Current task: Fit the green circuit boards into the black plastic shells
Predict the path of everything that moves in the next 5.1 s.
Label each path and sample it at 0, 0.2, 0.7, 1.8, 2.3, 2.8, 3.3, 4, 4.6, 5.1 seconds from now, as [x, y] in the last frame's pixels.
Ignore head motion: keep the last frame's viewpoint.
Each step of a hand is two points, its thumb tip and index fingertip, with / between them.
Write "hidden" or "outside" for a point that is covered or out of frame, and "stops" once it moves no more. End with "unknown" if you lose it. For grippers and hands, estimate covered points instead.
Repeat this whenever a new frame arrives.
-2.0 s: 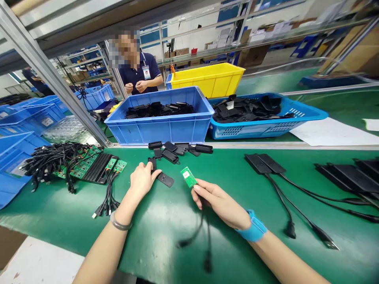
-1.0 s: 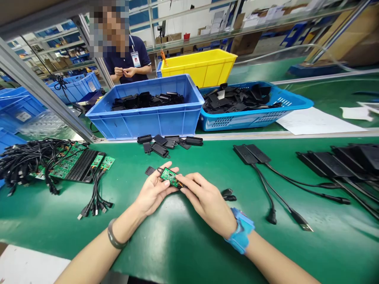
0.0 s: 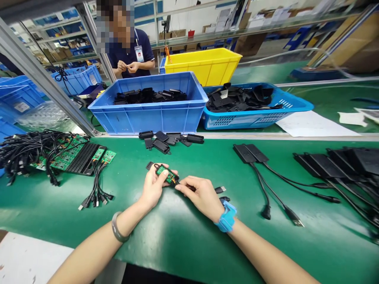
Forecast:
black plastic shell base: [168, 176] [166, 176] [166, 177] [164, 171] [174, 179] [176, 181] [189, 165] [236, 151] stops
black plastic shell lid: [150, 166] [150, 166] [150, 166] [175, 155] [176, 179] [176, 180] [189, 163] [236, 150] stops
green circuit board with cables: [98, 155] [98, 155] [98, 155] [98, 155] [98, 155] [98, 155] [98, 155] [98, 154] [182, 154] [183, 157]
black plastic shell base: hidden hidden hidden hidden hidden hidden hidden [148, 143] [147, 143] [143, 153]
left hand: [169, 170]/[167, 168] [170, 170]/[167, 168] [169, 171]/[166, 168] [178, 179]/[173, 165] [186, 198]/[183, 174] [184, 191]/[175, 164] [185, 196]/[177, 163] [96, 167]/[95, 162] [157, 161]/[152, 144] [145, 155]/[143, 153]
right hand: [175, 184]/[181, 194] [174, 184]/[177, 193] [175, 183]/[178, 193] [180, 155]/[178, 143] [181, 174]/[181, 166] [183, 169]/[180, 177] [190, 172]/[188, 154] [187, 177]/[179, 168] [187, 167]/[179, 159] [192, 173]/[185, 169]

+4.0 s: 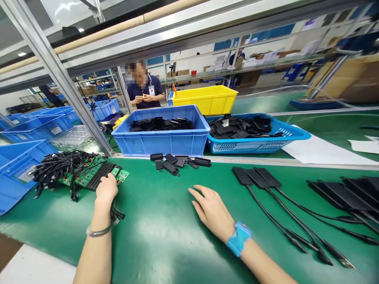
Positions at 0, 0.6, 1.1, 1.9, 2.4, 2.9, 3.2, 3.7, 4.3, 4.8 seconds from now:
green circuit board with cables: [114, 172] [190, 176] [192, 179] [172, 186] [171, 188] [171, 189] [174, 193] [176, 195] [174, 195] [174, 192]
black plastic shell base: [159, 164] [158, 164] [154, 174] [167, 187] [169, 188] [170, 189] [173, 194] stops
left hand: [111, 184]/[110, 180] [166, 182]/[163, 165] [157, 175]/[155, 174] [169, 188]/[172, 182] [172, 188]/[175, 179] [174, 185]/[173, 181] [178, 188]/[176, 186] [181, 189]/[177, 189] [179, 189]/[176, 187] [180, 189]/[178, 192]
right hand: [196, 200]/[189, 190] [195, 189]/[188, 181] [201, 196]/[194, 192] [200, 197]/[190, 195] [198, 198]/[188, 197] [191, 207]/[186, 201] [188, 206]/[192, 217] [181, 208]/[189, 221] [182, 206]/[184, 217] [179, 207]/[188, 220]

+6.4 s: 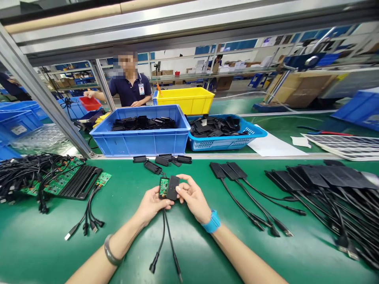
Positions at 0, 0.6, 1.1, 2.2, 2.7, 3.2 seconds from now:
black plastic shell base: [217, 170] [217, 170] [217, 170] [188, 184] hidden hidden
black plastic shell lid: [217, 170] [217, 170] [217, 170] [188, 184] hidden hidden
black plastic shell base: [163, 189] [169, 192] [169, 185] [182, 186] hidden hidden
black plastic shell lid: [173, 188] [168, 191] [169, 184] [183, 186] hidden hidden
closed black shell with cables: [229, 171] [229, 171] [229, 171] [196, 182] [344, 170] hidden
left hand: [174, 200]/[172, 190] [176, 203]/[176, 188] [180, 204]/[171, 178] [167, 196]/[168, 185] [169, 210]/[174, 191] [170, 209]/[174, 190]
right hand: [175, 186]/[176, 178] [174, 185]/[172, 181] [167, 191]/[169, 175] [180, 192]/[189, 172] [324, 170]/[345, 164] [313, 162]/[320, 155]

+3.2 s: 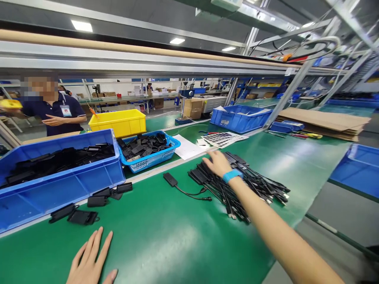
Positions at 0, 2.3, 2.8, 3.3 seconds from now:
left hand: [111, 266]/[112, 234] [120, 263]/[115, 231] unknown
right hand: [203, 159]/[205, 153] [138, 155]/[138, 143] [138, 157]/[137, 146] unknown

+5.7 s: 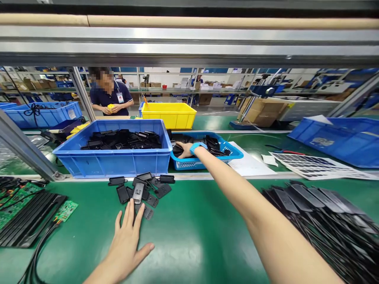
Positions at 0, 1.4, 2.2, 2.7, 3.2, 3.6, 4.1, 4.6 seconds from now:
handful of black plastic lids: [148, 193] [139, 201] [147, 197] stops
handful of black plastic lids: [178, 149] [144, 185] stops
left hand: [146, 236]/[144, 205] [140, 220]/[125, 194] [95, 146]/[94, 135] [100, 159]/[101, 138] [98, 159]/[100, 139] unknown
right hand: [177, 159]/[177, 143] [131, 200]/[135, 177] [139, 148]/[139, 138] [135, 152]/[136, 136] unknown

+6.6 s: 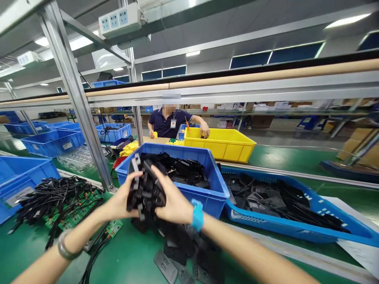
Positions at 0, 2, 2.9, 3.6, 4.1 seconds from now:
bunch of black plastic shells: [146, 193] [140, 238] stops
green circuit board with cables: [113, 228] outside outside outside outside
black plastic shell base: hidden hidden [182, 276] outside outside
left hand: [143, 211]/[142, 173] [115, 194]/[114, 188] [179, 265]/[186, 271] outside outside
right hand: [157, 210]/[152, 167] outside outside outside outside

